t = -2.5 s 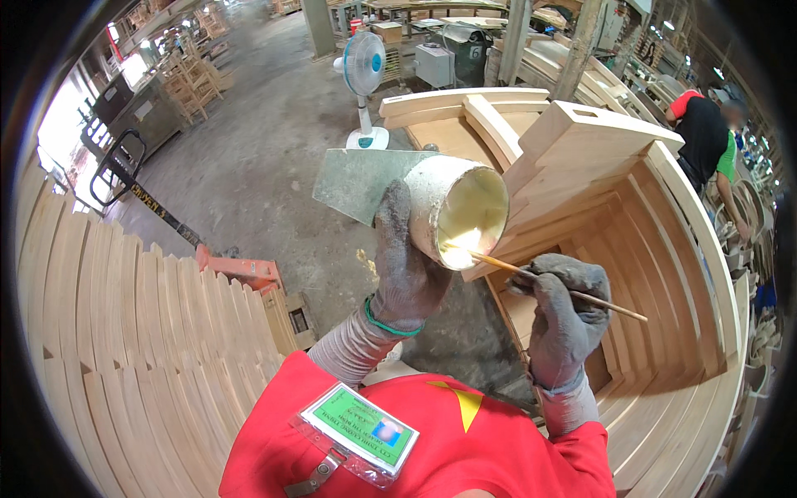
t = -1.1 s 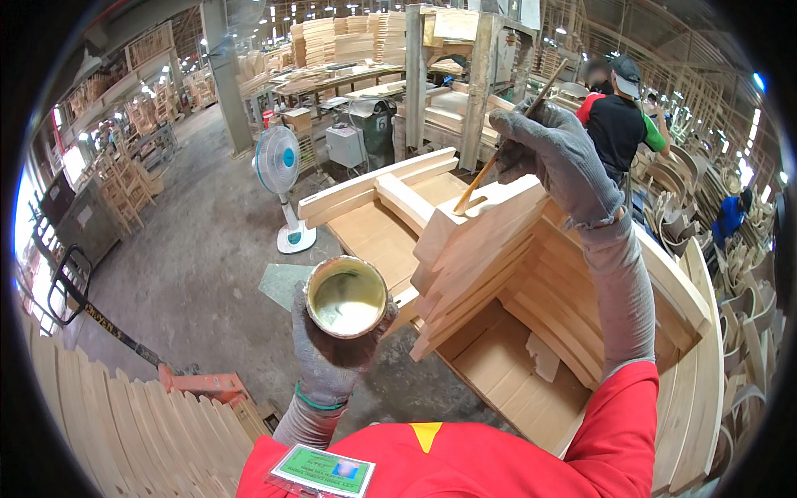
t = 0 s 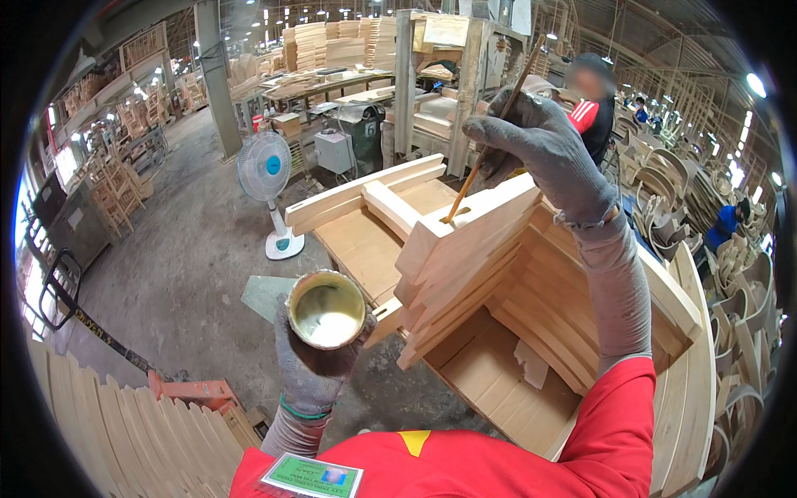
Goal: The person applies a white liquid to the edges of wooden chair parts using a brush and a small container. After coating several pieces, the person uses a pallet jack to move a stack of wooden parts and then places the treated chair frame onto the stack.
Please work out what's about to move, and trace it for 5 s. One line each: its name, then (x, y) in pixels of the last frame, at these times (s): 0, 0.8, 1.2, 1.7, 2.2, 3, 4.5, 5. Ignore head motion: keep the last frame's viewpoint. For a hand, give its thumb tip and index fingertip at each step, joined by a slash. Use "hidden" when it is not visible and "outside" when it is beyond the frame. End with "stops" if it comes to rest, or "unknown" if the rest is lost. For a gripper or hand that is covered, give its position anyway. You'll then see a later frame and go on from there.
white glue cup with metal scraper: (325, 311) (326, 309) (328, 317) (510, 349) (585, 350) (610, 371) (607, 382) (594, 373)
thin wooden glue brush: (496, 128) (499, 125) (518, 147) (628, 336) (633, 420) (593, 474) hidden hidden
left hand: (283, 304)/(321, 282) (282, 304)/(319, 282) (287, 312)/(322, 287) (468, 310)/(515, 302) (573, 296)/(606, 305) (603, 331)/(624, 334) (613, 365)/(621, 372) (596, 340)/(609, 361)
right hand: (477, 120)/(481, 131) (479, 137)/(483, 144) (524, 146)/(511, 136) (660, 335)/(661, 330) (625, 423)/(646, 420) (586, 471)/(592, 471) unknown

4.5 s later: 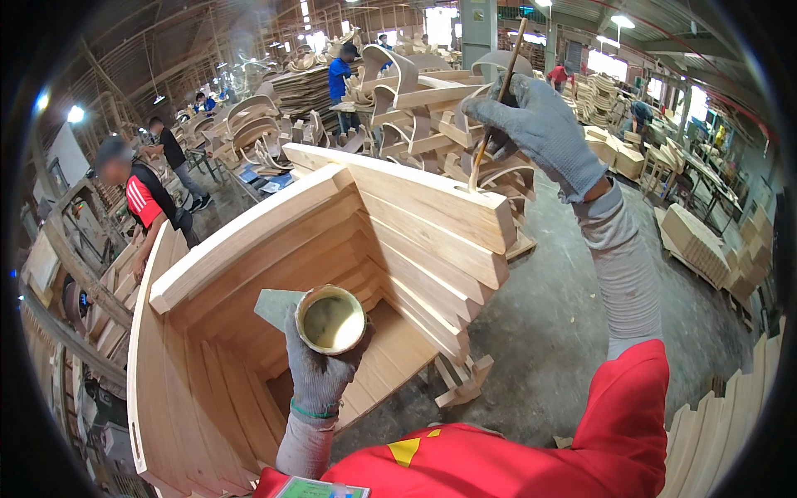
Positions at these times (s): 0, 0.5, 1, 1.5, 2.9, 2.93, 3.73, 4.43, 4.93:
white glue cup with metal scraper: (330, 320) (323, 325) (322, 329) (315, 333) (210, 248) (211, 249) (221, 229) (359, 349) (353, 339)
thin wooden glue brush: (499, 106) (482, 106) (475, 111) (482, 131) (553, 232) (538, 236) (494, 185) (449, 336) (450, 353)
wooden chair frame: (253, 228) (253, 228) (253, 228) (253, 228) (253, 228) (254, 227) (245, 205) (237, 213) (237, 213)
left hand: (310, 314)/(329, 298) (287, 319)/(316, 304) (288, 322)/(316, 310) (284, 324)/(309, 310) (181, 254)/(192, 231) (181, 254)/(193, 231) (197, 231)/(210, 213) (325, 343)/(336, 308) (318, 342)/(321, 304)
right hand: (470, 105)/(480, 109) (453, 111)/(479, 120) (447, 118)/(471, 123) (458, 138)/(480, 145) (516, 205)/(504, 191) (506, 217)/(502, 205) (466, 173)/(454, 158) (431, 345)/(437, 329) (444, 359)/(454, 346)

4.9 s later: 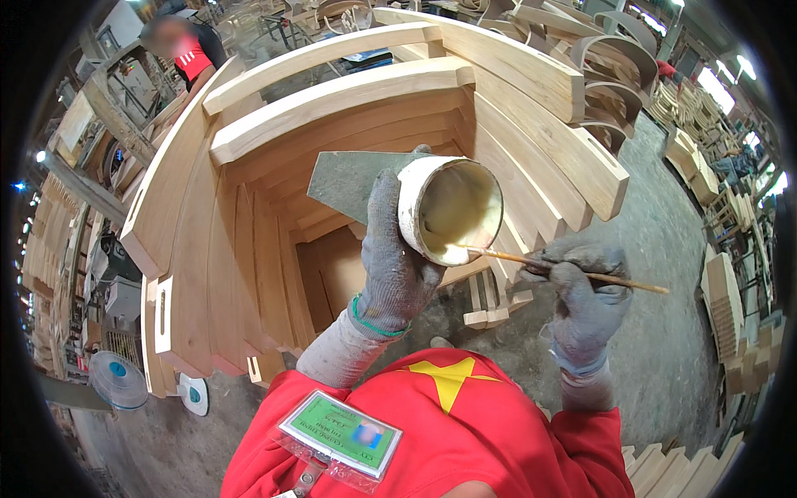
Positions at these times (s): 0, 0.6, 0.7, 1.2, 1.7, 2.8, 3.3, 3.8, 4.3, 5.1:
white glue cup with metal scraper: (448, 209) (478, 207) (475, 211) (447, 214) (437, 215) (407, 212) (428, 208) (359, 230) (224, 336) (198, 430)
thin wooden glue brush: (560, 268) (617, 212) (643, 160) (678, 117) (656, 97) (645, 99) (673, 147) (556, 152) (286, 258) (247, 370)
left hand: (409, 194)/(414, 157) (510, 241)/(474, 175) (498, 230)/(474, 181) (413, 191)/(453, 188) (405, 191)/(444, 190) (371, 192)/(415, 185) (414, 196)/(433, 182) (333, 229)/(336, 190) (164, 363)/(181, 300) (221, 460)/(183, 446)
right hand: (550, 272)/(569, 261) (634, 194)/(625, 195) (678, 141)/(662, 142) (666, 99)/(661, 114) (638, 85)/(640, 101) (622, 91)/(628, 109) (662, 151)/(659, 149) (576, 139)/(571, 129) (289, 282)/(271, 253) (254, 370)/(244, 353)

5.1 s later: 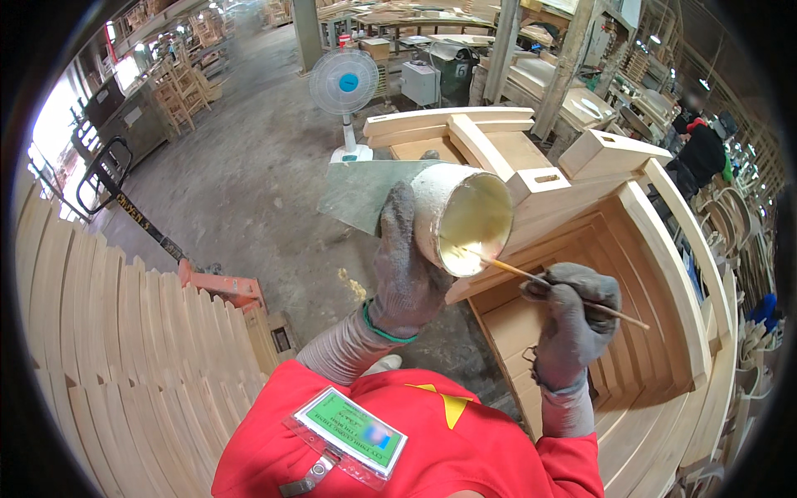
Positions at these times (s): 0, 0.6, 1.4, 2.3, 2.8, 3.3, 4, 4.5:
thin wooden glue brush: (554, 288) (556, 226) (604, 132) (603, 124) (587, 130) (599, 125) (597, 127) (637, 178)
left hand: (432, 241)/(423, 191) (402, 191)/(453, 175) (412, 183)/(458, 167) stops
right hand: (555, 294)/(574, 288) (578, 213)/(576, 213) (603, 104)/(600, 124) (592, 103)/(592, 117) (569, 126)/(571, 138) (580, 121)/(583, 126) (583, 121)/(580, 127) (644, 174)/(642, 165)

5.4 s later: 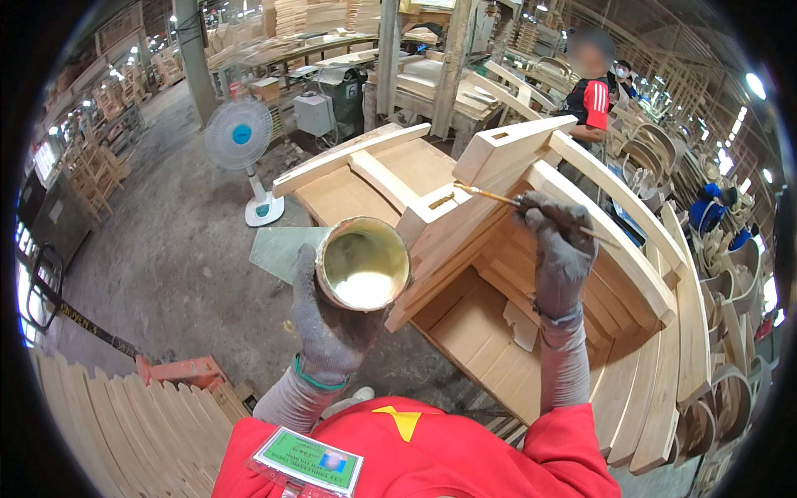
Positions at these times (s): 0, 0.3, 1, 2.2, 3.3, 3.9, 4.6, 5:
white glue cup with metal scraper: (362, 264) (355, 277) (403, 358) (472, 310) hidden hidden hidden hidden
thin wooden glue brush: (536, 214) (519, 245) (538, 335) (497, 340) hidden hidden hidden hidden
orange pallet jack with black handle: (177, 371) (177, 371) (177, 371) (177, 371) (177, 371) (177, 371) (129, 350) (128, 355)
left hand: (302, 254)/(350, 231) (292, 266)/(339, 240) (381, 347)/(411, 336) (372, 384)/(376, 389) (172, 333)/(177, 330) (59, 326)/(60, 333) unknown
right hand: (541, 216)/(548, 207) (512, 245)/(531, 235) (546, 359)/(548, 351) (485, 362)/(491, 349) (291, 304)/(292, 304) (163, 206)/(164, 207) (156, 205)/(159, 205) (66, 243)/(65, 247)

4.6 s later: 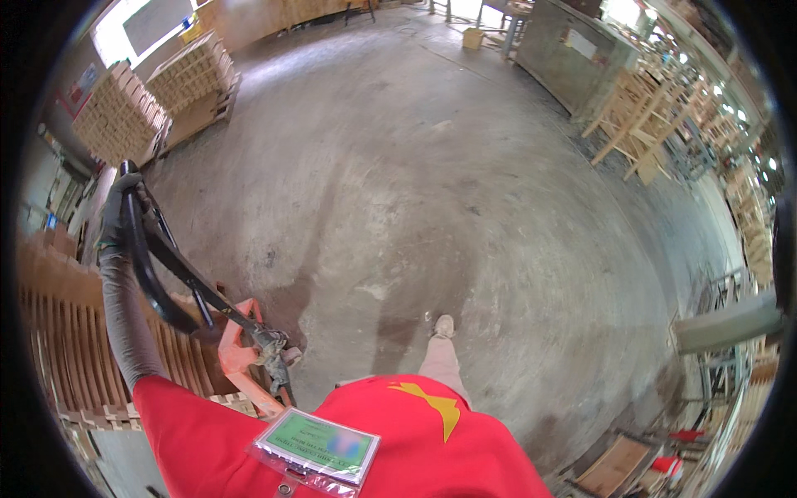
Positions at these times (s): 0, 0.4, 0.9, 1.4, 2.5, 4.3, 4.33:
orange pallet jack with black handle: (249, 355) (255, 337) (251, 339) (254, 339) (248, 345) stops
pallet stacked with wooden chair parts: (81, 336) (81, 336) (81, 336) (208, 184) (169, 234) (115, 273) (112, 273)
left hand: (134, 174)/(139, 178) (238, 185)/(238, 188) (404, 237)/(377, 237) (433, 245)/(436, 254) (436, 241)/(454, 250) (269, 326)/(280, 341) (270, 330)/(281, 343)
right hand: (496, 437)/(496, 438) (467, 136)/(461, 132) (377, 199)/(379, 189) (389, 186)/(382, 187) (408, 178)/(396, 179) (253, 182)/(241, 182) (255, 182)/(242, 183)

